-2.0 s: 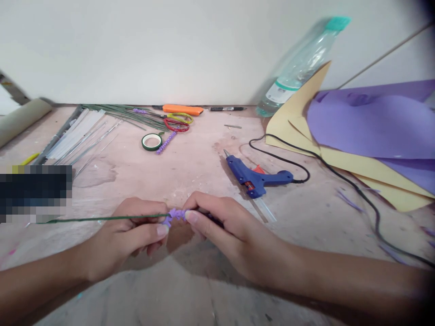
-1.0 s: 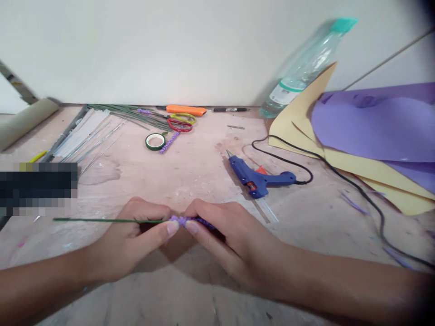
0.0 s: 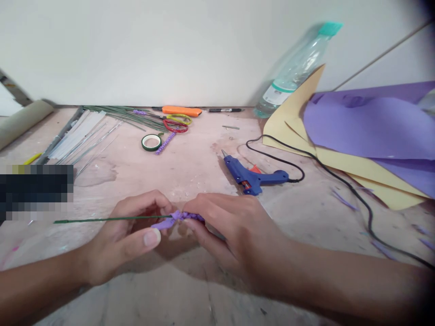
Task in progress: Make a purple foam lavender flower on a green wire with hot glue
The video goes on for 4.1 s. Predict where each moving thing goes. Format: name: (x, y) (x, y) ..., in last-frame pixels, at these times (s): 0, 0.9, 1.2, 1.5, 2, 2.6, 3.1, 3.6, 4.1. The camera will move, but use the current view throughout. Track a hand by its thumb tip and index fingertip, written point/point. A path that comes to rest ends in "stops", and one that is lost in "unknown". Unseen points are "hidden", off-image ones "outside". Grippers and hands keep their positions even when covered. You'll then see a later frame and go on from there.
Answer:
green wire with purple foam lavender flower: (175, 216) (173, 216) (174, 217) (175, 216) (183, 202) (176, 218) (178, 213) (183, 193) (182, 204)
left hand: (165, 230)/(170, 228) (175, 223)/(163, 241) (173, 221)/(166, 242) (170, 236)/(171, 239) (154, 197)/(138, 231) (173, 224)/(165, 233) (170, 218)/(178, 230) (177, 241)/(166, 266) (173, 242)/(180, 231)
right hand: (186, 219)/(181, 220) (183, 221)/(179, 222) (183, 220)/(178, 223) (184, 220)/(179, 223) (194, 207)/(189, 216) (186, 223)/(183, 227) (187, 216)/(184, 221) (191, 195)/(187, 200) (189, 191)/(180, 196)

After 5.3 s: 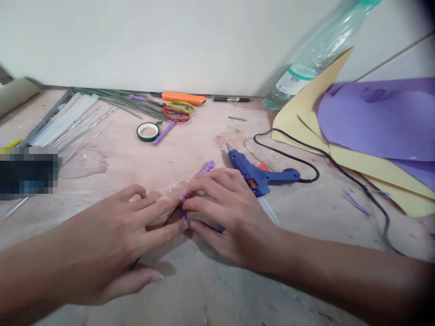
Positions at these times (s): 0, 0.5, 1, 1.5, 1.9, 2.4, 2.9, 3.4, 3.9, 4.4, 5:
left hand: (161, 265)/(186, 228) (157, 259)/(182, 230) (161, 265)/(181, 232) stops
right hand: (188, 216)/(184, 213) (194, 223)/(181, 213) (195, 224)/(181, 216) (196, 222)/(180, 213) (197, 226)/(182, 218) (196, 222)/(181, 211) (200, 227)/(183, 221) (186, 213)/(181, 213) (183, 206)/(183, 207) (183, 212)/(182, 213) (184, 203)/(184, 205)

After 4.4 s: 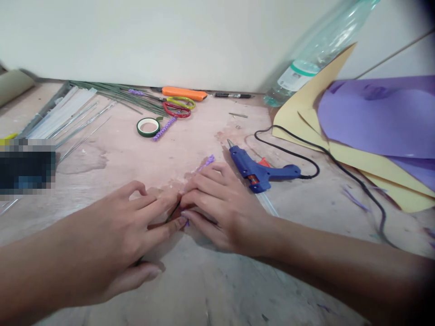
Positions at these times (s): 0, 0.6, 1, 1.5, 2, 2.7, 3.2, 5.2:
green wire with purple foam lavender flower: (183, 197) (184, 197) (183, 194) (183, 196) (182, 196) (184, 199) (186, 195) (192, 196)
blue hot glue gun: (256, 170) (256, 170) (256, 170) (256, 170) (256, 170) (256, 170) (256, 170) (321, 220)
left hand: (161, 253)/(180, 225) (160, 254)/(181, 227) (159, 254)/(173, 236) (158, 253)/(179, 225) (155, 254)/(182, 229) (157, 253)/(184, 230) (166, 252)/(190, 230) (164, 243)/(196, 228)
right hand: (185, 207)/(184, 208) (186, 199)/(185, 200) (184, 215)/(188, 216) (185, 181)/(188, 181) (186, 203)/(190, 209) (207, 151)/(210, 155) (212, 75)/(196, 89) (266, 204)/(271, 201)

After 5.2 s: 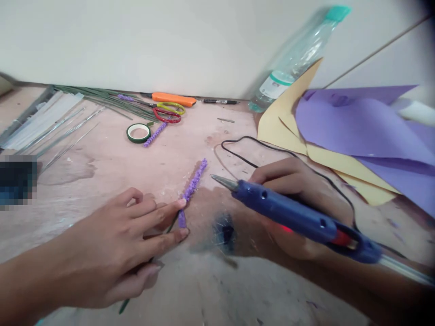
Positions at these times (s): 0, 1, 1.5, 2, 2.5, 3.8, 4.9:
blue hot glue gun: (302, 222) (247, 232) (247, 232) (244, 236) (245, 239) (253, 236) (247, 233)
left hand: (156, 253)/(188, 234) (151, 261)/(185, 234) (148, 257)/(185, 234) (158, 252)/(180, 234) (162, 247)/(186, 233) (163, 258)/(188, 233) (154, 259)/(180, 239)
right hand: (254, 208)/(258, 205) (230, 215)/(228, 216) (227, 218)/(229, 219) (228, 218)/(231, 222) (232, 221)/(229, 221) (238, 226)/(234, 220) (228, 236)/(234, 222)

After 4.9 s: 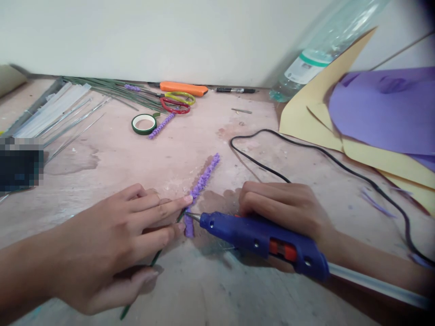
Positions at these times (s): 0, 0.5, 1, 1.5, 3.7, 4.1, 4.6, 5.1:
green wire with purple foam lavender flower: (190, 201) (191, 201) (191, 201) (190, 201) (173, 175) (170, 191) (174, 188) (173, 188)
blue hot glue gun: (266, 241) (268, 241) (269, 243) (270, 246) (274, 153) stops
left hand: (154, 259)/(184, 239) (154, 258)/(184, 239) (153, 255)/(190, 239) (156, 261)/(191, 240) (147, 244)/(122, 273) (151, 205)/(153, 229) (158, 203)/(168, 221) (158, 204)/(165, 225)
right hand: (241, 242)/(249, 225) (242, 241)/(251, 228) (245, 241)/(253, 229) (252, 251)/(251, 230) (187, 182)/(185, 186) (185, 196)/(175, 199) (182, 191)/(170, 196) (180, 189)/(177, 202)

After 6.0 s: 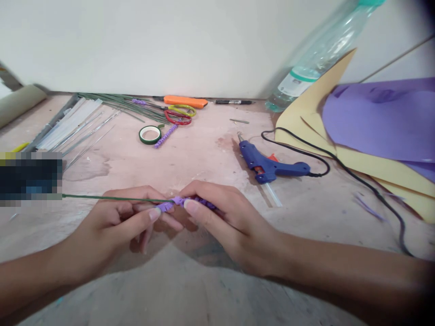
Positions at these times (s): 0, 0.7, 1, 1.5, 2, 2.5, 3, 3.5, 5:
green wire with purple foam lavender flower: (177, 201) (174, 203) (173, 205) (173, 209) (171, 207) (170, 209) (168, 213) (169, 217) (174, 227)
left hand: (164, 209)/(178, 224) (164, 212)/(178, 226) (163, 212)/(175, 223) (164, 215)/(176, 222) (166, 212)/(176, 229) (168, 212)/(180, 224) (166, 216)/(182, 229) (165, 216)/(179, 237) (170, 231)/(183, 254)
right hand: (183, 203)/(184, 220) (182, 204)/(183, 215) (182, 205)/(183, 214) (182, 212)/(187, 217) (181, 205)/(183, 220) (182, 211)/(187, 222) (184, 215)/(185, 220) (188, 222)/(187, 221) (183, 228)/(178, 235)

